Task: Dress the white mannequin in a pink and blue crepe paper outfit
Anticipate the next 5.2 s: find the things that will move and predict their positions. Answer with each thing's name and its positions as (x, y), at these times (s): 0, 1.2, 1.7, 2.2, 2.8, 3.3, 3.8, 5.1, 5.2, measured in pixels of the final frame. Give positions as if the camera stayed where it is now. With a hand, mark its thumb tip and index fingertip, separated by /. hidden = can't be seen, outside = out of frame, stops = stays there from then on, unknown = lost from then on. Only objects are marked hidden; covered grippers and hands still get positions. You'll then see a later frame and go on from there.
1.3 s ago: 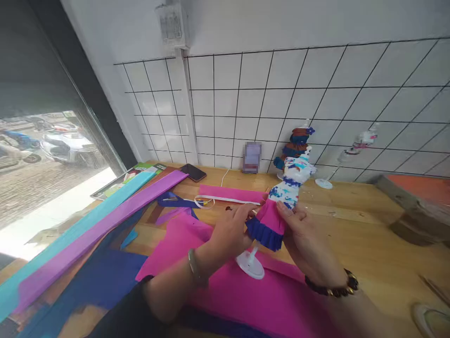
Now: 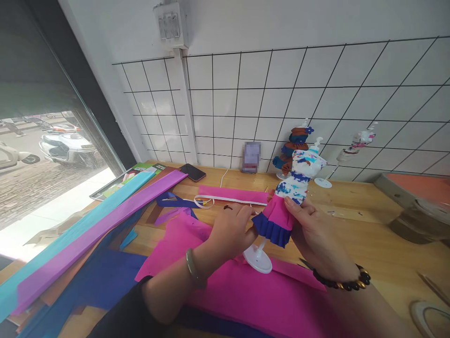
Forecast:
white mannequin with pink and blue skirt: (286, 200) (283, 201) (296, 197) (392, 199) (399, 202) (397, 203) stops
large pink crepe paper sheet: (236, 286) (236, 286) (236, 286) (236, 286) (236, 286) (236, 286) (236, 286) (246, 277) (246, 277)
left hand: (255, 225)/(255, 218) (256, 228)/(259, 205) (258, 224)/(250, 203) (250, 229)/(250, 212) (251, 232)/(252, 220) (251, 234)/(251, 228) (258, 258)/(250, 244) (234, 245)/(232, 236) (239, 247)/(235, 235)
right hand: (285, 197)/(282, 192) (281, 199)/(277, 194) (292, 193)/(289, 188) (381, 201)/(397, 191) (385, 202)/(391, 197) unknown

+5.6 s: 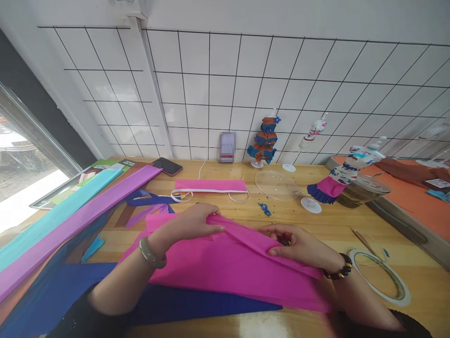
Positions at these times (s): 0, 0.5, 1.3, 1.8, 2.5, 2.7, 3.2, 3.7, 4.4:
large pink crepe paper sheet: (225, 260) (227, 253) (232, 251) (226, 248) (222, 243) (223, 244) (222, 248) (228, 250) (229, 254)
left hand: (224, 227)/(219, 222) (217, 210)/(217, 215) (194, 210)/(202, 206) (192, 209)/(190, 214) unknown
right hand: (268, 252)/(255, 232) (276, 222)/(271, 213) (277, 219)/(272, 214) (274, 219)/(270, 216) (274, 220)/(270, 217) (274, 220)/(270, 219) (277, 223)/(273, 225) (278, 227)/(272, 229) (280, 229)/(273, 230)

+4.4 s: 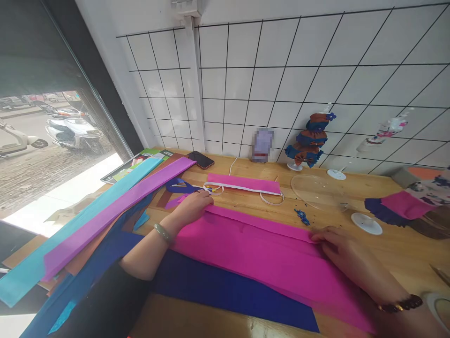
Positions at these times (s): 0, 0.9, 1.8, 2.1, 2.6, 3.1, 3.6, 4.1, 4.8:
left hand: (203, 206)/(212, 208) (204, 204)/(211, 207) (200, 204)/(218, 197) (200, 203)/(218, 196) (199, 203)/(218, 194) (195, 201)/(211, 192) (188, 196)/(198, 180) (181, 195)/(193, 180) (226, 218)/(229, 210)

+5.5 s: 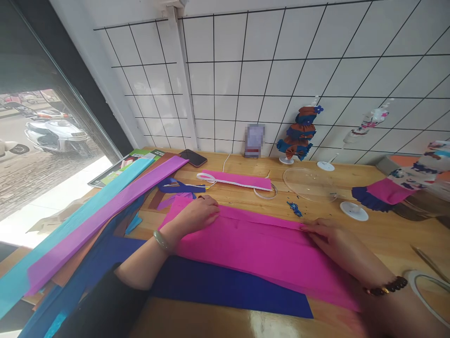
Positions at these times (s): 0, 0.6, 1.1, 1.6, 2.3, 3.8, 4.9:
left hand: (219, 214)/(219, 215) (220, 215)/(218, 215) (219, 215)/(218, 214) (209, 213)/(222, 212) (214, 214)/(228, 206) (224, 219)/(232, 204) (221, 215)/(227, 212)

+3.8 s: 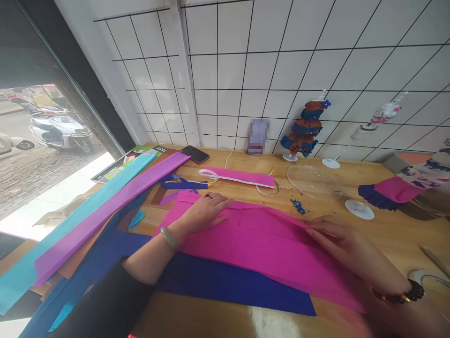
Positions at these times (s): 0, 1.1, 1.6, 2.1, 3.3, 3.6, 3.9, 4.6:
large pink crepe paper sheet: (252, 242) (251, 245) (252, 245) (251, 245) (251, 245) (253, 246) (252, 246) (249, 251)
left hand: (227, 215)/(235, 201) (224, 212)/(229, 209) unknown
right hand: (311, 233)/(303, 231) (309, 233)/(301, 226) (295, 237)/(289, 222) (306, 234)/(295, 231) (312, 239)/(295, 232) (304, 240)/(293, 230) (302, 238)/(294, 224) (290, 249)/(283, 237)

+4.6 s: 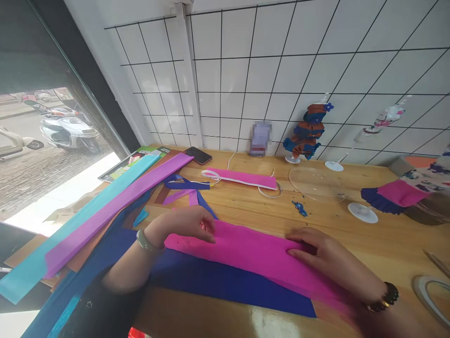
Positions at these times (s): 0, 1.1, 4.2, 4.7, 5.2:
large pink crepe paper sheet: (250, 252) (239, 255) (112, 209) stops
dark blue crepe paper sheet: (214, 279) (214, 279) (214, 279) (203, 276) (209, 262)
left hand: (216, 242)/(215, 235) (226, 235)/(215, 234) unknown
right hand: (290, 250)/(284, 239) (294, 245)/(287, 230) (292, 242)/(281, 239) (278, 261)/(270, 249) (287, 244)/(282, 243)

